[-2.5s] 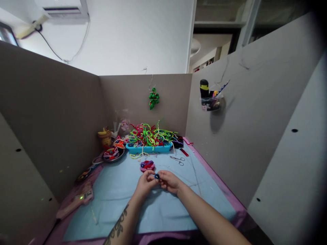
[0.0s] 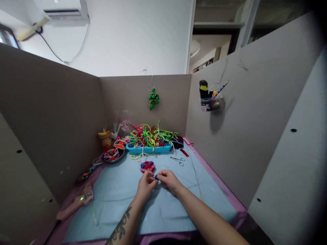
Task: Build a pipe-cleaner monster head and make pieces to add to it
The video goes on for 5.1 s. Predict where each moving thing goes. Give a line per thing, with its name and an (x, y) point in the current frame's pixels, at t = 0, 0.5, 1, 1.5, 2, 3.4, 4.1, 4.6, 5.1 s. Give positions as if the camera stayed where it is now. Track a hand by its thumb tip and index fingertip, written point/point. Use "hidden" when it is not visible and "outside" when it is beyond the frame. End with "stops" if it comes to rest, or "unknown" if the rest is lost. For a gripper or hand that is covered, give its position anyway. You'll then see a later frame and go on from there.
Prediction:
blue pipe-cleaner eye: (156, 177) (155, 175) (155, 175) (156, 174) (157, 172) (158, 172) (172, 167) (180, 169) (180, 169)
pink hot glue gun: (80, 200) (80, 200) (80, 200) (80, 200) (80, 200) (86, 187) (149, 177) (165, 179) (165, 178)
left hand: (158, 181)/(153, 177) (156, 179)/(151, 177) (157, 179)/(151, 176) (159, 179)/(153, 172) (144, 173)/(142, 169) (84, 193)/(87, 187) (150, 182)/(157, 183) (169, 184)/(172, 189) (171, 184)/(172, 191)
right hand: (156, 176)/(158, 179) (156, 173)/(156, 176) (156, 175)/(159, 178) (157, 174)/(159, 177) (159, 172)/(161, 175) (160, 173)/(161, 175) (173, 166)/(173, 169) (178, 168)/(178, 172) (178, 169)/(178, 172)

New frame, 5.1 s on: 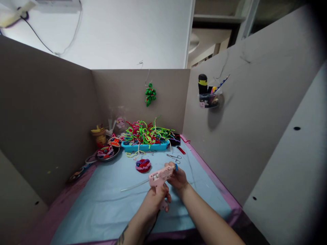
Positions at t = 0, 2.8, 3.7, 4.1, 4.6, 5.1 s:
blue pipe-cleaner eye: (176, 167) (151, 160) (149, 162) stops
pink hot glue gun: (160, 178) (61, 213) stops
left hand: (166, 185)/(167, 191) (142, 166)/(133, 160) (142, 166)/(142, 162) stops
right hand: (174, 167)/(174, 171) (152, 161)/(155, 163) (151, 163)/(152, 165) stops

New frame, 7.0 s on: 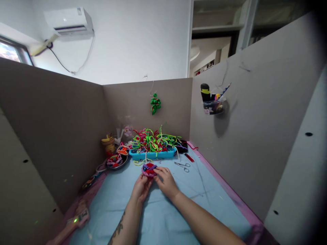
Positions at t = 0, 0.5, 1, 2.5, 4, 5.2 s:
red and purple pipe-cleaner monster head: (149, 170) (150, 170) (150, 170) (151, 170) (157, 176) (153, 172)
right hand: (155, 176)/(152, 170) (159, 175)/(156, 168) (158, 177)/(155, 169) (160, 176)/(156, 169) (167, 166)/(165, 169) (160, 180)/(158, 167)

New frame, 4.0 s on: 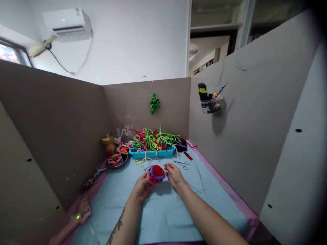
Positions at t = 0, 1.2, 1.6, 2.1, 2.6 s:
left hand: (152, 175)/(154, 170) (151, 176)/(150, 167) (152, 176)/(151, 167) (155, 175)/(151, 167) (159, 178)/(156, 169)
right hand: (166, 164)/(165, 167) (160, 177)/(157, 165) (157, 177)/(158, 166) (156, 178)/(160, 163) (157, 178)/(160, 163)

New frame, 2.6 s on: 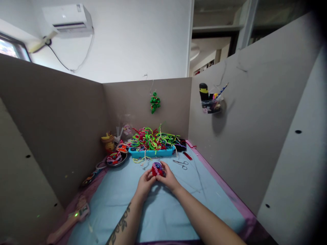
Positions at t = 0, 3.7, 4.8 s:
red and purple pipe-cleaner monster head: (158, 170) (144, 165) (153, 166)
blue pipe-cleaner eye: (162, 173) (149, 165) (159, 166)
left hand: (158, 177)/(156, 168) (142, 165)/(138, 163) (152, 166)/(148, 166)
right hand: (156, 177)/(160, 162) (163, 130)/(161, 132) (175, 144)/(175, 146)

